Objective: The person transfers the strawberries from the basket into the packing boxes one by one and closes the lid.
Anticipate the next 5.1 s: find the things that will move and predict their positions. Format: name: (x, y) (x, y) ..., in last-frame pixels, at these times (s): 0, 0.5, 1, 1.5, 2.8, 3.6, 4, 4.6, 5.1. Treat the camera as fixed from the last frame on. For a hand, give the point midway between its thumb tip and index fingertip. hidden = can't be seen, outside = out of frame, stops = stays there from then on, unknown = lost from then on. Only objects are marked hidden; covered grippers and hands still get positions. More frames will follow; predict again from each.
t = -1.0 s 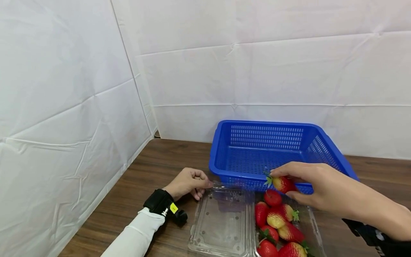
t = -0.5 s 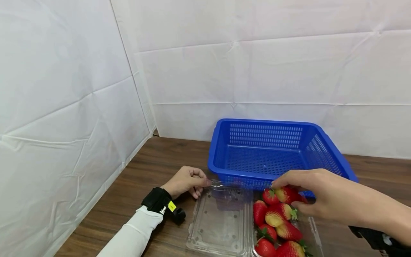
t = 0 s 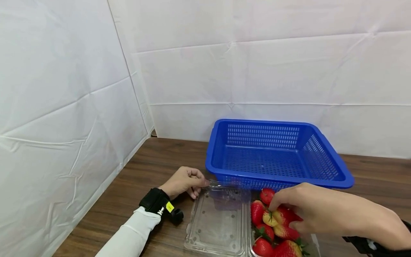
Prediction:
large red and yellow strawberry: (283, 216) (283, 228) (286, 233) (285, 236) (282, 237) (282, 235) (282, 235) (286, 237) (287, 235)
right hand: (281, 218) (281, 232) (288, 236) (285, 237) (280, 240) (279, 236) (278, 234) (271, 225) (263, 215)

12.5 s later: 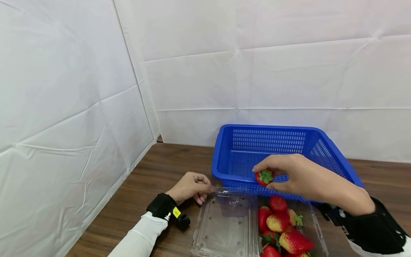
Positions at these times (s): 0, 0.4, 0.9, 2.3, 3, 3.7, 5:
small red strawberry with green leaves: (264, 177) (281, 188) (299, 208) (301, 224) stops
right hand: (261, 179) (278, 191) (294, 210) (299, 224) (296, 207) (304, 201) (303, 205)

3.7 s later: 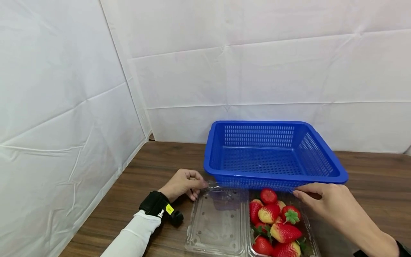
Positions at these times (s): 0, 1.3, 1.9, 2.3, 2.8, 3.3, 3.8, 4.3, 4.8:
large red and yellow strawberry: (286, 233) (286, 233) (282, 240) (280, 242) (279, 245) (268, 246) stops
small red strawberry with green leaves: (291, 215) (291, 215) (287, 221) (285, 223) (283, 224) (275, 226) stops
clear plastic clamshell box: (249, 223) (248, 225) (246, 226) (245, 227) (248, 227) (261, 226) (262, 225) (259, 226) (257, 227)
left hand: (206, 184) (204, 180) (202, 177) (210, 186) (222, 196) (229, 194) (234, 195) stops
right hand: (293, 192) (292, 196) (290, 199) (288, 200) (286, 201) (284, 202) (282, 201) (282, 201) (281, 196)

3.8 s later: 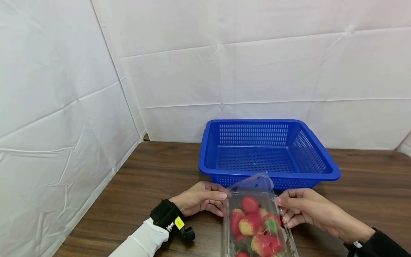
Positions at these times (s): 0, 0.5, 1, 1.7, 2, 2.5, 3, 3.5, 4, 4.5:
large red and yellow strawberry: (266, 245) (266, 245) (266, 245) (266, 245) (266, 245) (256, 246) (254, 246) (247, 242) (243, 241) (241, 241)
small red strawberry with green leaves: (272, 223) (272, 223) (272, 223) (272, 223) (272, 223) (266, 226) (264, 227) (263, 227) (262, 229) (260, 231)
clear plastic clamshell box: (257, 223) (253, 224) (252, 225) (251, 226) (250, 226) (250, 226) (248, 226) (243, 225) stops

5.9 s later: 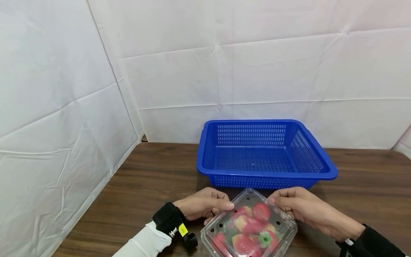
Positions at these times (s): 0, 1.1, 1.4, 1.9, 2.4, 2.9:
large red and yellow strawberry: (244, 244) (245, 238) (245, 238) (243, 232) stops
clear plastic clamshell box: (249, 228) (252, 226) (255, 227) (255, 224) stops
left hand: (228, 205) (221, 211) (223, 206) (223, 198) (221, 195) (216, 203)
right hand: (268, 199) (277, 198) (272, 196) (275, 194) (280, 196) (284, 196)

